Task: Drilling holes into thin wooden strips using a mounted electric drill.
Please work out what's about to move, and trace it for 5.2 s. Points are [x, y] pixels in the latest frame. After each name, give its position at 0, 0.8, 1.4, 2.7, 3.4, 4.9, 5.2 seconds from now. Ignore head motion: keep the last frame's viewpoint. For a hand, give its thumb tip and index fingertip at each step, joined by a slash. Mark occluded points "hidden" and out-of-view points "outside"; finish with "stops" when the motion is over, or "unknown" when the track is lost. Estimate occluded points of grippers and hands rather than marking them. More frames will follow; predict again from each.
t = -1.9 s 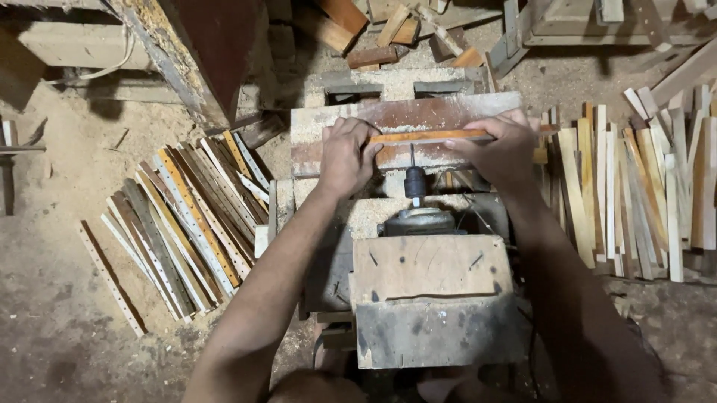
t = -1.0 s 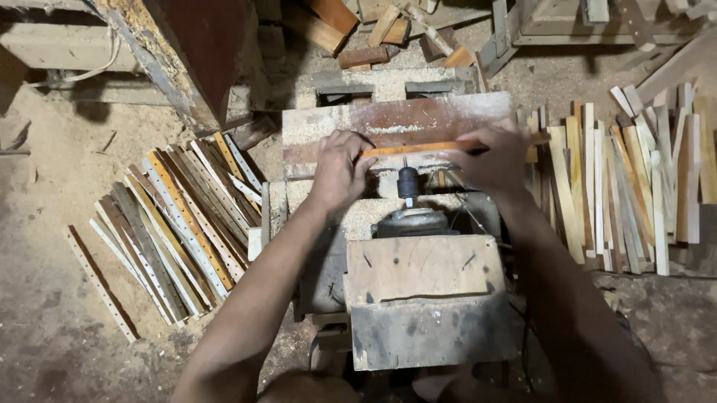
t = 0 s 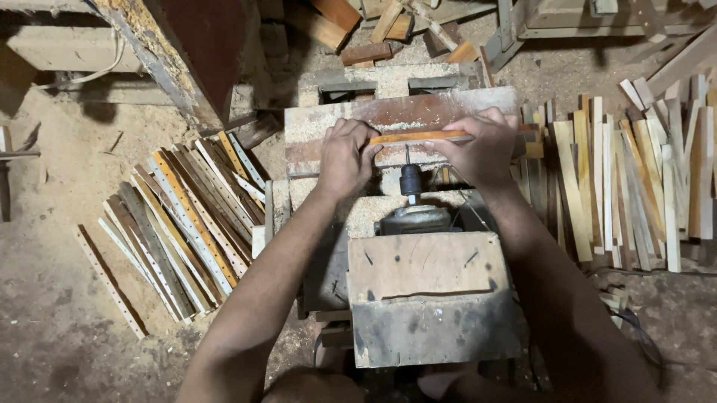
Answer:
orange wooden strip: [435, 135] [428, 127] [426, 133] [417, 132] [414, 138] [396, 137] [395, 140]
left hand: [380, 147]/[373, 146] [363, 141]/[356, 134] [378, 148]/[375, 143] [376, 145]/[373, 140] [375, 151]/[371, 147] stops
right hand: [428, 139]/[445, 131] [442, 137]/[457, 119] [440, 139]/[454, 131] [441, 140]/[452, 128] [438, 141]/[449, 131] [441, 143]/[448, 130] [443, 144]/[449, 133]

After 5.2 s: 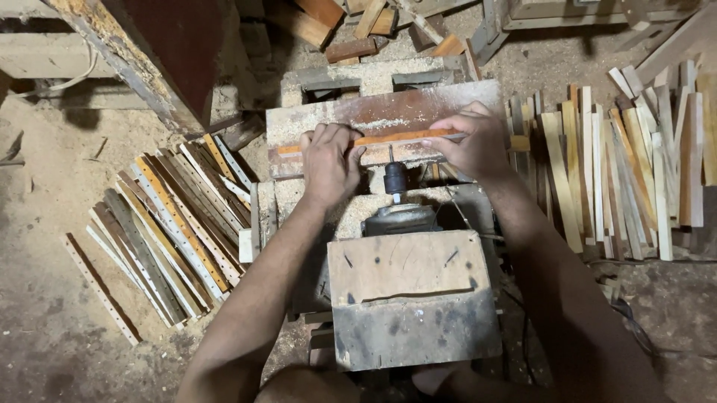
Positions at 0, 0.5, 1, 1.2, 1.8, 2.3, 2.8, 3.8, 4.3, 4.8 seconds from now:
orange wooden strip: [379, 139] [370, 132] [365, 136] [365, 138] [360, 137] [347, 138] [348, 143] [329, 142] [330, 146] [317, 141]
right hand: [427, 141]/[432, 130] [423, 139]/[430, 124] [421, 136]/[429, 126] [420, 139]/[428, 127] [421, 136]/[426, 122] [411, 137]/[414, 125] [414, 141]/[416, 131] [412, 137]/[412, 125] [412, 142]/[411, 131] [407, 135]/[405, 121]

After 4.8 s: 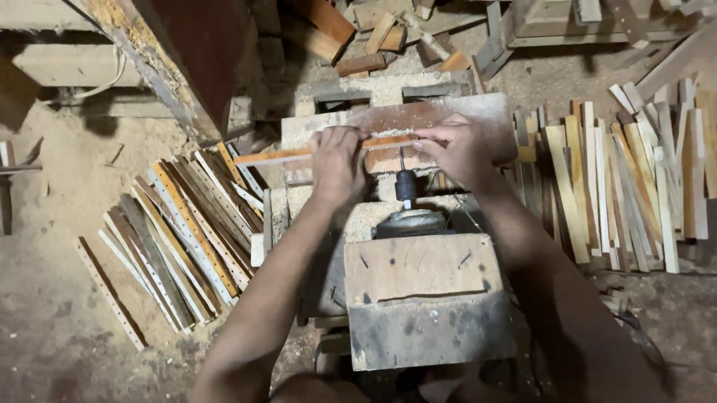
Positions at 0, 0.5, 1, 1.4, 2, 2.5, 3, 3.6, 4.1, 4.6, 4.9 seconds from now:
orange wooden strip: [334, 149] [329, 153] [332, 157] [335, 143] [309, 137] [167, 190] [176, 227] [177, 234] stops
left hand: [365, 151]/[365, 144] [375, 153]/[373, 148] [378, 158]/[375, 154] [355, 153]/[345, 134] [264, 185]/[285, 181] [165, 235]/[166, 232] [184, 257]/[182, 256] [297, 147]/[282, 113] [597, 186]/[579, 165] [576, 236]/[560, 223] [584, 239]/[567, 224]
right hand: [418, 145]/[417, 131] [415, 147]/[413, 137] [417, 151]/[414, 141] [410, 132]/[411, 121] [314, 58]/[319, 50] [149, 244]/[165, 237] [143, 275]/[162, 248] [385, 121]/[370, 92] [606, 181]/[605, 170] [538, 217]/[539, 212] [548, 229]/[548, 216]

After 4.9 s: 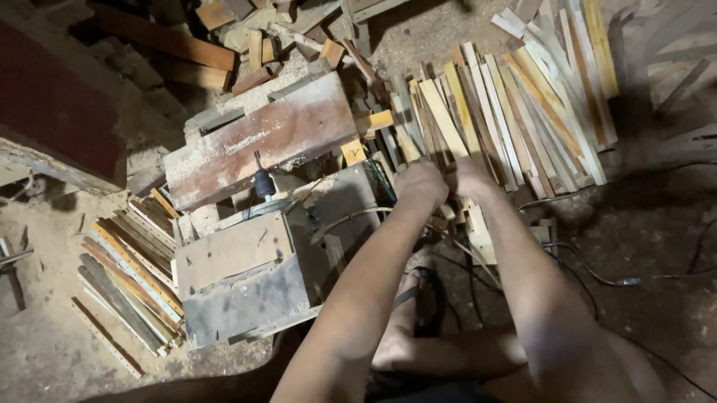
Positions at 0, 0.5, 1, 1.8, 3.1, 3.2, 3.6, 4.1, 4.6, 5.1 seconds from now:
yellow-tan wooden strip: [463, 115] hidden hidden [460, 123] [273, 111] [254, 125] [278, 157] [272, 144] [303, 124] [303, 119]
dark brown wooden strip: [434, 146] [474, 76] [458, 128] stops
left hand: [435, 191]/[428, 181] [444, 156]/[431, 146] [426, 171]/[417, 157] [462, 190]/[452, 188] [153, 118]/[134, 96] [121, 135]/[100, 109] [218, 170]/[213, 168] [211, 152]/[207, 145] [239, 160]/[236, 157] [248, 156]/[247, 149]
right hand: [429, 188]/[432, 175] [447, 109]/[440, 112] [445, 155]/[460, 147] [471, 173]/[476, 169] [354, 151]/[353, 138] [331, 155]/[331, 145] [293, 133]/[286, 127] [265, 152]/[262, 136] [280, 147]/[280, 126] [256, 149]/[257, 135]

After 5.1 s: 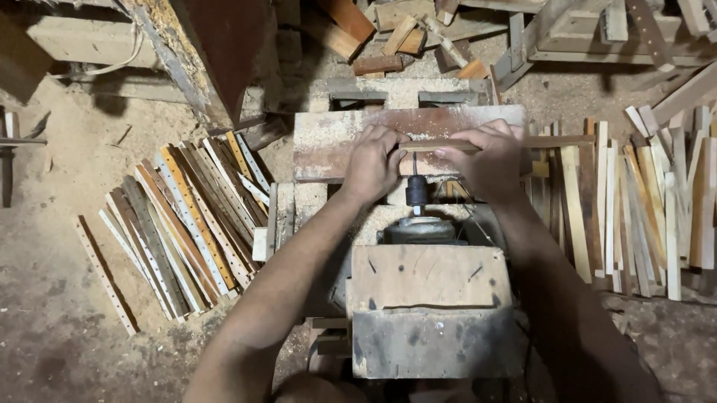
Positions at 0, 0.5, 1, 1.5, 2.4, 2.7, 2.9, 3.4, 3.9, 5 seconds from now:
yellow-tan wooden strip: [493, 143] [496, 144] [495, 151] [476, 146] [479, 151] [477, 157] [472, 148] [463, 148] [462, 154] [445, 152]
left hand: [403, 153]/[407, 145] [405, 155]/[405, 148] [405, 164]/[405, 160] [388, 152]/[389, 145] [393, 157]/[390, 155] [392, 167]/[390, 164] [401, 151]/[395, 148] [393, 155]/[389, 149] [393, 166]/[389, 163] [378, 162]/[374, 157]
right hand: [437, 155]/[449, 142] [439, 154]/[451, 146] [442, 155]/[450, 155] [439, 156]/[454, 144] [440, 158]/[457, 153] [437, 164]/[455, 155] [433, 155]/[447, 141] [428, 150]/[442, 144] [435, 156]/[441, 154] [451, 162]/[464, 153]

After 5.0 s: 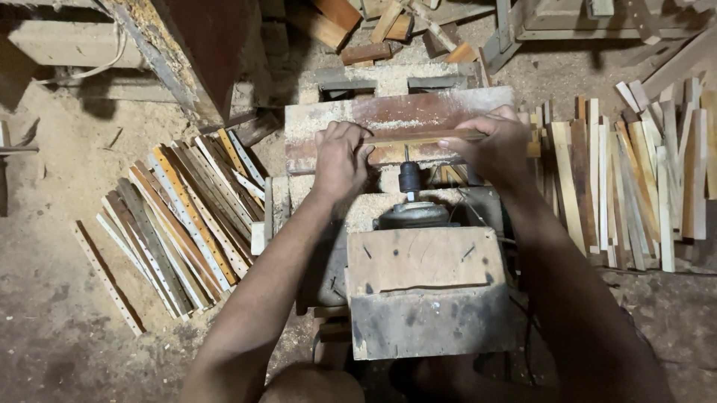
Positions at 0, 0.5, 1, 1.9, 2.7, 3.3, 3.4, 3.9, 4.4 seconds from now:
yellow-tan wooden strip: [437, 135] [431, 131] [425, 132] [426, 132] [414, 134] [413, 141] [413, 143] [398, 132] [396, 136]
left hand: [371, 150]/[366, 145] [381, 143]/[379, 134] [387, 143]/[381, 138] [386, 143]/[380, 137] [375, 144]/[371, 138] [375, 152]/[372, 147] [375, 156]/[371, 150] [377, 142]/[374, 136] [376, 147]/[371, 140]
right hand: [443, 145]/[455, 135] [437, 139]/[450, 129] [429, 139]/[442, 127] [435, 142]/[448, 123] [442, 139]/[454, 127] [442, 145]/[453, 136] [441, 148]/[452, 139] [435, 141]/[445, 128] [434, 140]/[441, 132]

